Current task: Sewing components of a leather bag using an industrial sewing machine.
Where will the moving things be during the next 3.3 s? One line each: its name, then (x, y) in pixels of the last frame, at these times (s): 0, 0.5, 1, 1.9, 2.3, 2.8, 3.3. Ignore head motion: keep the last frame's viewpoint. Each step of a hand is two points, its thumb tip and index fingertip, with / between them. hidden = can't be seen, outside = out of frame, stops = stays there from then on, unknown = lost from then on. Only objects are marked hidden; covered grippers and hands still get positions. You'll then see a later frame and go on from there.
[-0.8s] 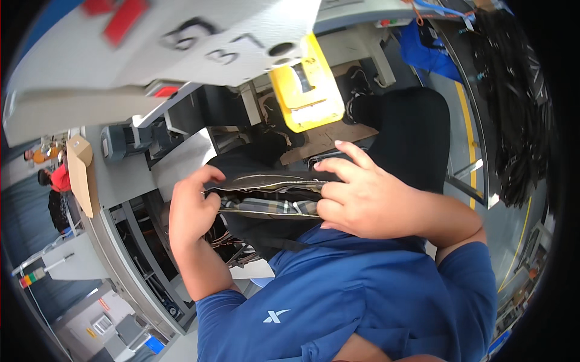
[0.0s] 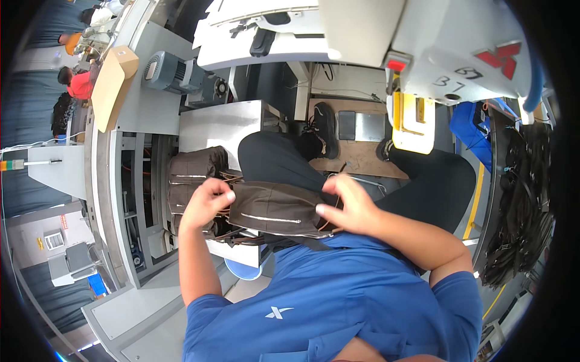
dark brown zippered bag with straps: (279, 210) (278, 206) (279, 202) (174, 227) (203, 223) (201, 223) hidden
left hand: (233, 201)/(230, 189) (242, 194)/(246, 183) (248, 189)/(242, 179) (177, 226)/(171, 222) (196, 233)/(193, 234) (202, 213)/(189, 213) (205, 143)/(200, 138)
right hand: (320, 215)/(323, 187) (317, 205)/(310, 186) (327, 213)/(311, 208) (309, 221)/(308, 213) (282, 226)/(281, 223) (278, 234)/(278, 220) (386, 286)/(394, 271)

